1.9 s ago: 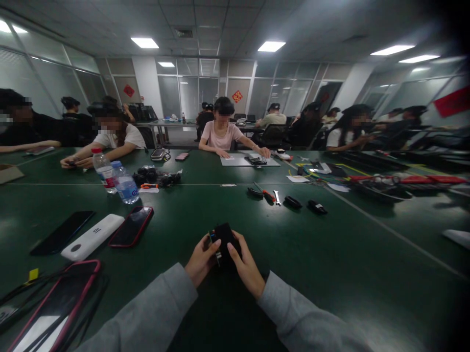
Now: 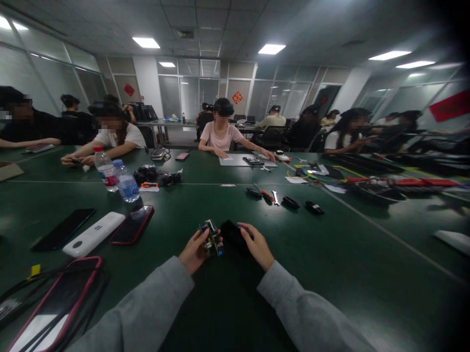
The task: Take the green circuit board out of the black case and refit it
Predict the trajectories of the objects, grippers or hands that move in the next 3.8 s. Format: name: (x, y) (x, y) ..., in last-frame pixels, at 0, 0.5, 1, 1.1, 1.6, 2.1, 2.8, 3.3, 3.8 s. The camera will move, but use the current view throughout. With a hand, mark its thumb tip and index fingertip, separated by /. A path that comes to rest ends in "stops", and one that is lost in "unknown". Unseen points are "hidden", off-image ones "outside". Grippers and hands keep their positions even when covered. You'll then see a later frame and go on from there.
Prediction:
green circuit board: (211, 239) (212, 239) (211, 239) (212, 241) (214, 245) (220, 236) (224, 242) (233, 229) (234, 225)
left hand: (208, 231)/(212, 227) (208, 231)/(212, 226) (209, 233)/(214, 228) (209, 233)/(214, 228) (212, 236)/(214, 229) (209, 234)/(212, 226) (216, 243)/(217, 230) (205, 230)/(211, 224) (203, 228)/(208, 225)
right hand: (243, 229)/(239, 224) (239, 233)/(232, 225) (220, 259)/(218, 248) (218, 261)/(218, 244) (214, 260)/(216, 237) (228, 243)/(228, 230) (221, 254)/(224, 240) (230, 238)/(233, 222) (233, 232)/(236, 213)

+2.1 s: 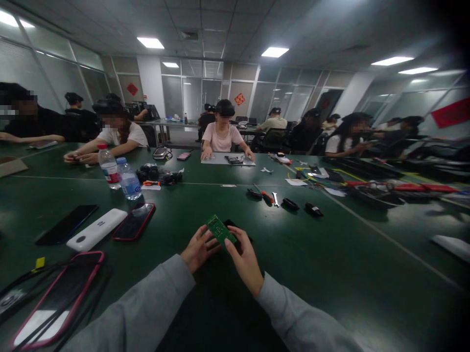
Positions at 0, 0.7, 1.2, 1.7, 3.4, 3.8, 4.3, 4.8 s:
green circuit board: (221, 233) (224, 239) (233, 227) (234, 223) (363, 227) (235, 228) (219, 239) (215, 238)
black case: (237, 232) (237, 232) (237, 232) (233, 233) (360, 230) (232, 231) (217, 244) (221, 241)
left hand: (210, 231)/(213, 223) (216, 239)/(218, 228) (206, 227)/(212, 221) (204, 225)/(209, 222) (206, 227)/(211, 223) (209, 229)/(206, 218) (212, 232)/(211, 221) (208, 229)/(208, 218)
right hand: (228, 240)/(229, 228) (222, 250)/(225, 237) (230, 235)/(233, 220) (234, 230)/(237, 212) (344, 227)/(366, 221) (236, 236)/(238, 216) (219, 253)/(222, 228) (229, 241)/(221, 233)

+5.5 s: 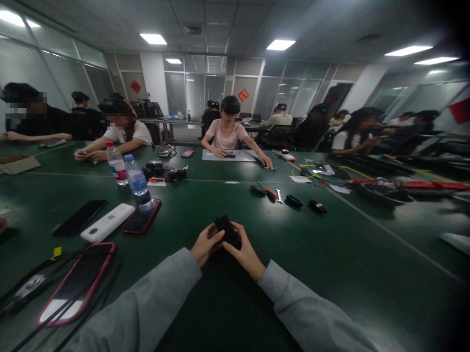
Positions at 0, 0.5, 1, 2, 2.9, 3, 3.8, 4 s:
green circuit board: (220, 225) (217, 228) (221, 231) (219, 229) (220, 228) (220, 226) (226, 232) (226, 235)
black case: (228, 233) (229, 231) (240, 222) (241, 223) (244, 226) stops
left hand: (223, 232)/(222, 223) (222, 230)/(221, 222) (218, 227)/(218, 220) (214, 224)/(217, 219) (214, 225)/(215, 219) (215, 225)/(215, 219) (217, 228)/(219, 223) (219, 232)/(220, 223)
right hand: (227, 242)/(232, 223) (225, 246)/(230, 223) (239, 230)/(245, 217) (250, 222)/(246, 221) (230, 241)/(227, 225) (220, 247)/(217, 229) (226, 241)/(222, 229) (221, 246)/(223, 231)

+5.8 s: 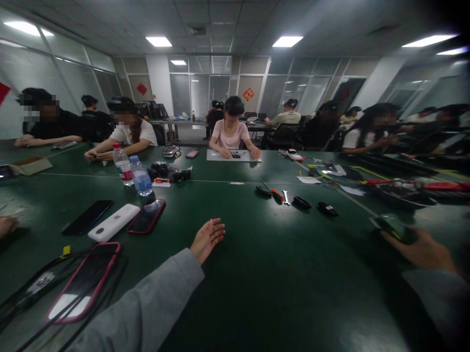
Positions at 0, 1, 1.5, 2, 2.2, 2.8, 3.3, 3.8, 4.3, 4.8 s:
green circuit board: hidden hidden hidden (379, 233) (320, 222) (225, 240) (223, 237) (226, 240) (224, 237) (222, 233)
black case: hidden hidden hidden (375, 236) (317, 225) (224, 249) (232, 240) (237, 241) (236, 239) (238, 242)
left hand: (212, 221)/(218, 221) (213, 222)/(219, 221) (214, 222)/(220, 222) (215, 223)/(221, 223) (217, 224)/(221, 223) (220, 230)/(220, 221) (216, 226)/(217, 218) (222, 230)/(224, 225) (228, 236)/(226, 227) (226, 236)/(225, 227)

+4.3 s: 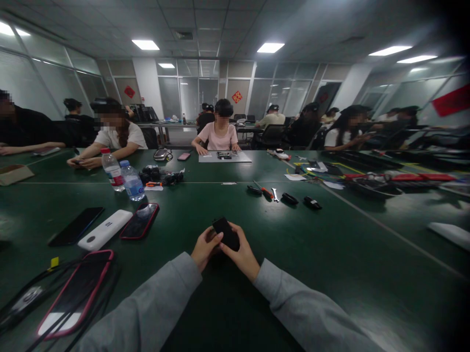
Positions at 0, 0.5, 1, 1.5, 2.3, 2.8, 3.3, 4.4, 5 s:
green circuit board: (218, 235) (216, 232) (214, 229) (222, 231) (220, 228) (221, 229) (221, 230) (230, 212) (235, 214)
black case: (227, 234) (228, 235) (229, 233) (247, 214) (237, 220) (233, 228) (226, 228) stops
left hand: (221, 235)/(220, 226) (220, 234)/(218, 226) (221, 236)/(219, 225) (216, 230)/(215, 223) (214, 228)/(214, 223) (214, 228)/(214, 223) (215, 229)/(215, 224) (239, 256)/(244, 246) (253, 280)/(246, 257)
right hand: (224, 245)/(229, 224) (225, 245)/(232, 225) (226, 242)/(231, 222) (244, 224)/(254, 208) (243, 223)/(240, 220) (239, 228)/(236, 225) (243, 226)/(240, 220) (237, 219)/(238, 209) (241, 217)/(241, 214)

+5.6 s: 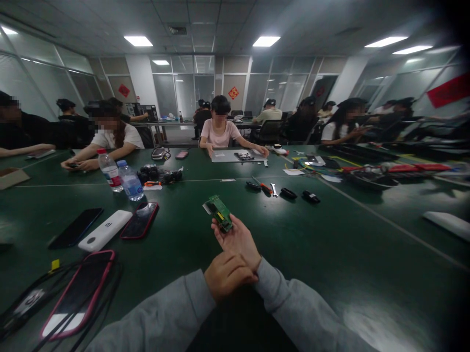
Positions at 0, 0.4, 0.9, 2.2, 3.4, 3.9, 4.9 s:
green circuit board: (219, 213) (216, 215) (219, 205) (227, 231) (234, 217) (285, 213) hidden
black case: (225, 223) (225, 223) (225, 223) (225, 223) (230, 224) (280, 219) hidden
left hand: (252, 280)/(255, 272) (252, 280)/(254, 273) (252, 283)/(245, 278) (210, 227)/(213, 218) (205, 222)/(208, 217) (205, 221)/(208, 216) (214, 235)/(219, 225)
right hand: (231, 214)/(220, 216) (229, 216)/(217, 218) (232, 213)/(222, 211) (227, 237)/(226, 232) (233, 225)/(234, 208) (281, 220)/(287, 205) unknown

